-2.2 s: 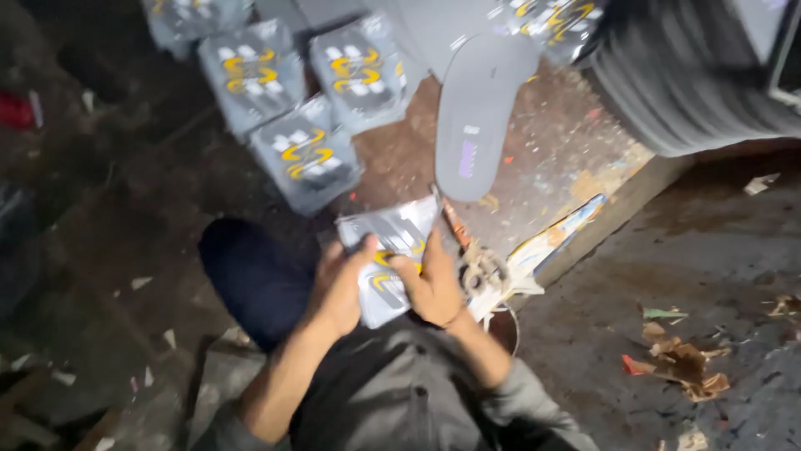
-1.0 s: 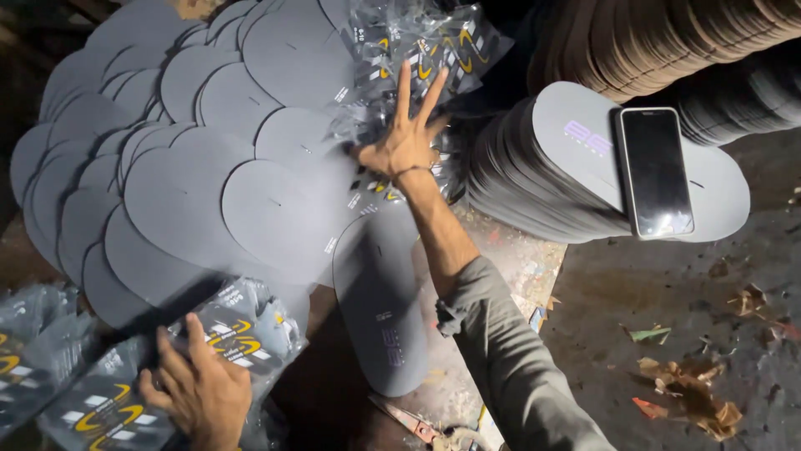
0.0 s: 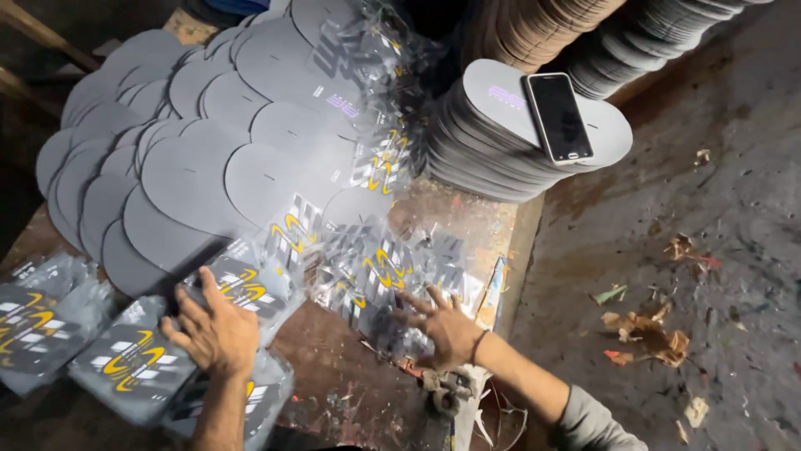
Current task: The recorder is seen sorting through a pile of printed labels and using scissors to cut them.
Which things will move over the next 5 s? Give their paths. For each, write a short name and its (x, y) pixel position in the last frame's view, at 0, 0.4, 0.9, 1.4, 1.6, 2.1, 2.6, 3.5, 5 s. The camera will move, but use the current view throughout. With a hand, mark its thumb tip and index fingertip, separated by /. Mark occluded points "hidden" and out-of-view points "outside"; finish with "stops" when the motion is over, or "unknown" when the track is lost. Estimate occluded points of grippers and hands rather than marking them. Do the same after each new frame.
loose bunch of clear printed labels: (390, 278) (391, 275) (391, 275) (391, 275) (398, 269) (411, 285) stops
small bunch of clear printed labels: (388, 56) (388, 56) (388, 3) (369, 116) (389, 234) hidden hidden hidden hidden
left hand: (232, 300)/(201, 267) (238, 293)/(208, 259) (235, 278)/(208, 252) (232, 283)/(208, 249) (237, 283)/(213, 249) (251, 299)/(224, 264) (244, 293)/(220, 263) (241, 307)/(221, 272) (256, 296)/(228, 264)
right hand: (416, 360)/(387, 308) (356, 152)/(359, 50) (390, 58)/(412, 13) (403, 238)/(400, 213) (415, 308)/(399, 300) (396, 177)/(385, 100) (455, 235)/(452, 222) (433, 337)/(395, 278) (343, 251)/(348, 194)

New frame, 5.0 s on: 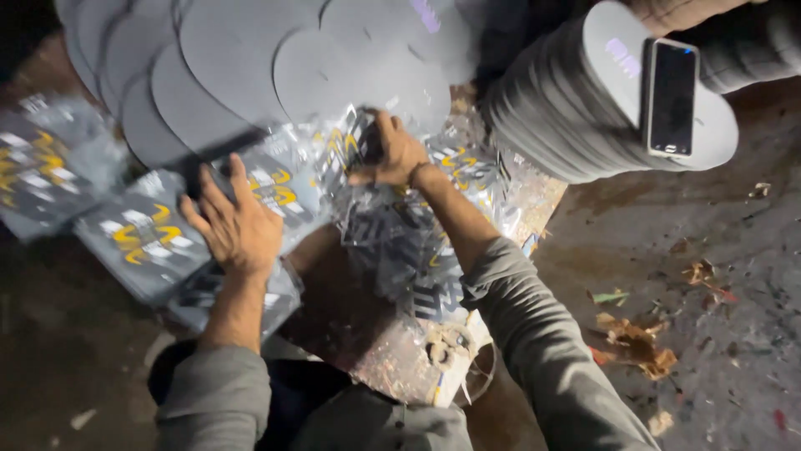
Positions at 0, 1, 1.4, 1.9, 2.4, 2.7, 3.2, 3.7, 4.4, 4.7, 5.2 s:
stack of grey and yellow printed labels: hidden hidden hidden hidden (323, 415) (317, 410) (298, 449) (299, 433) outside (304, 439) (315, 448)
left hand: (254, 201)/(232, 160) (234, 195)/(204, 154) (303, 261)/(286, 239) (349, 412)/(341, 380) (299, 412)/(315, 366) (301, 416)/(315, 370) outside/(303, 383) outside/(308, 383) outside/(285, 391) (276, 438)/(312, 392) outside/(350, 407)
right hand: (352, 178)/(370, 119) (465, 285)/(487, 266) (456, 310)/(447, 281) (427, 349)/(422, 335) (424, 296)/(457, 279) (366, 401)/(402, 343) (430, 309)/(463, 287) outside (459, 352)/(458, 348) outside/(324, 439) (381, 413)/(366, 414)

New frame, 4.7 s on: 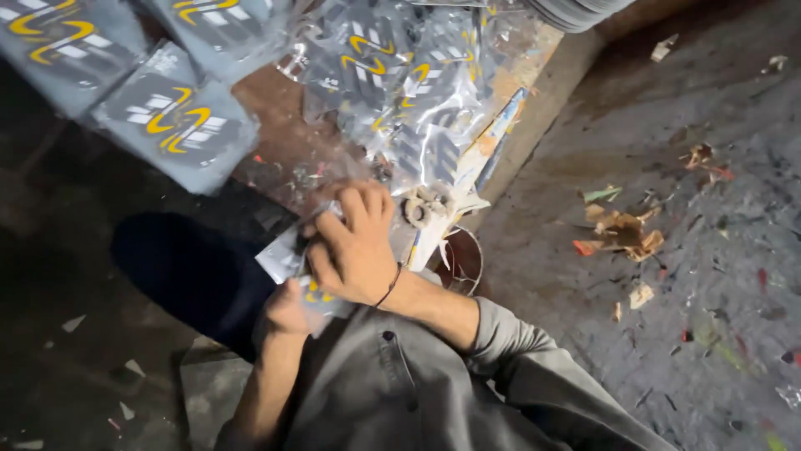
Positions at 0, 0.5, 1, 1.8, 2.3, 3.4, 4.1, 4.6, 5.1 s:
stack of grey and yellow printed labels: (307, 269) (315, 260) (321, 262) (313, 246) (306, 244) (297, 255) (285, 262) (273, 307) (245, 293)
left hand: (283, 284)/(318, 255) (276, 261)/(349, 232) (257, 250)/(313, 214) (315, 257)/(302, 176) (282, 252)/(300, 177) (265, 265)/(271, 250) (255, 261)/(274, 196) (250, 309)/(284, 230) (209, 305)/(239, 209)
right hand: (318, 249)/(319, 229) (379, 218)/(362, 212) (352, 306)/(323, 173) (474, 164)/(478, 166) (375, 262)/(363, 240) (447, 186)/(430, 159) (375, 273)/(363, 253) (313, 341)/(237, 273) (368, 262)/(355, 245)

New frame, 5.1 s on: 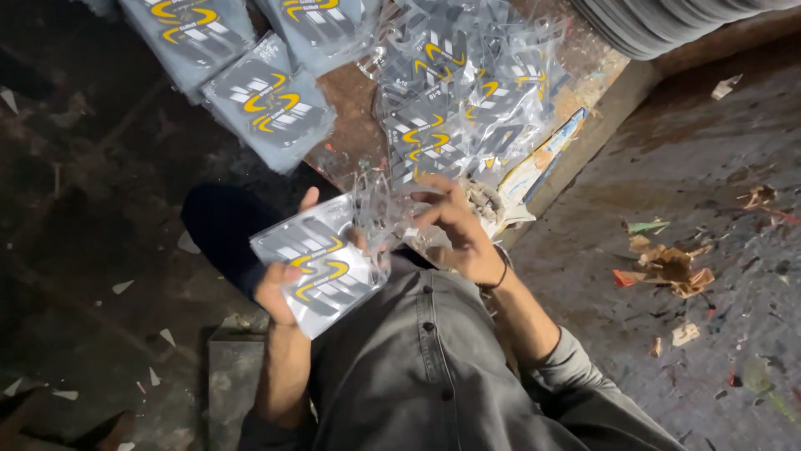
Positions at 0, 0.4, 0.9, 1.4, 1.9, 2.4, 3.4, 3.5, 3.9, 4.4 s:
stack of grey and yellow printed labels: (320, 267) (324, 264) (325, 263) (303, 267) (318, 258) (315, 259) (309, 262) (307, 258) (313, 254) (327, 266)
left hand: (291, 273)/(323, 188) (303, 272)/(315, 188) (304, 266)/(307, 188) (254, 269)/(293, 200) (296, 262)/(309, 201) (310, 265)/(290, 199) (294, 268)/(291, 205) (294, 265)/(291, 204) (305, 262)/(297, 198) (293, 265)/(321, 203)
right hand: (427, 255)/(419, 236) (392, 237)/(391, 188) (418, 227)/(435, 178) (426, 182)/(421, 147) (342, 324)/(341, 296) (430, 206)/(424, 195) (444, 81)/(444, 59) (463, 89)/(453, 69) (492, 118)/(504, 126) (459, 117)/(486, 72)

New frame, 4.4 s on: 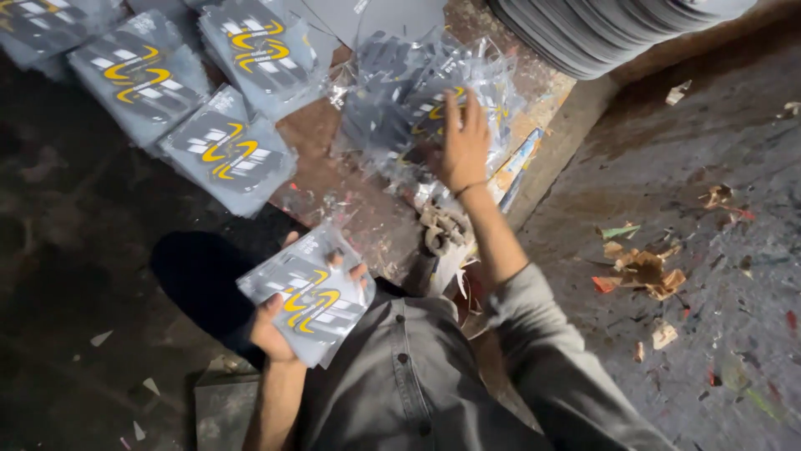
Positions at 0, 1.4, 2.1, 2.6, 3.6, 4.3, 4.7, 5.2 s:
stack of grey and yellow printed labels: (308, 298) (304, 282) (305, 287) (309, 288) (314, 296) (336, 293) (342, 309) (322, 293)
left hand: (273, 300)/(299, 237) (285, 294)/(285, 239) (276, 296)/(288, 228) (278, 291)/(300, 230) (298, 310)/(304, 227) (330, 313)/(340, 243) (327, 315)/(335, 291) (270, 281)/(323, 224)
right hand: (427, 143)/(447, 100) (365, 252)/(352, 222) (408, 208)/(390, 187) (338, 320)/(322, 315) (452, 190)/(465, 123) (355, 275)/(345, 266) (365, 290)/(324, 264) (466, 182)/(468, 149)

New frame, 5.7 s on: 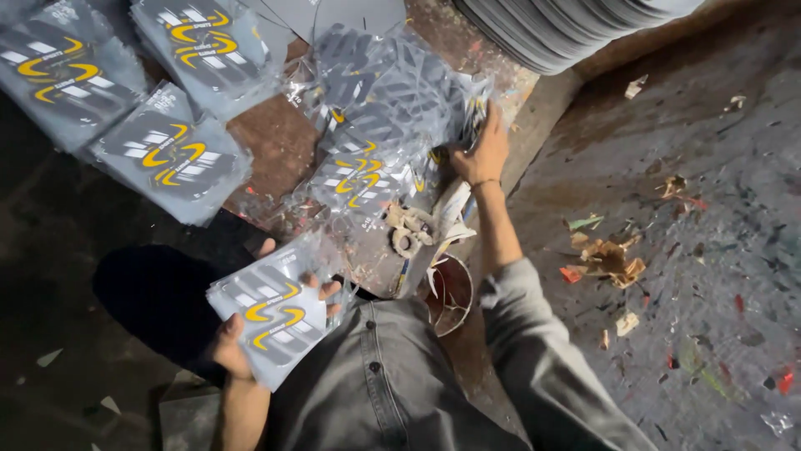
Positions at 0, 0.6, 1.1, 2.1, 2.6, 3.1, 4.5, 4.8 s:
stack of grey and yellow printed labels: (275, 313) (275, 315) (276, 311) (283, 305) (269, 331) (273, 315) (268, 315) (270, 326)
left hand: (233, 317)/(254, 290) (241, 321)/(269, 240) (249, 321)/(263, 245) (279, 322)/(277, 244) (228, 340)/(255, 254) (247, 328)/(251, 245) (230, 337)/(244, 247) (239, 338)/(270, 251)
right hand: (465, 136)/(494, 98) (384, 237)/(372, 205) (391, 207)/(389, 200) (301, 371)/(288, 338) (356, 193)/(386, 143) (357, 267)/(355, 241) (356, 300)/(343, 288) (291, 361)/(275, 337)

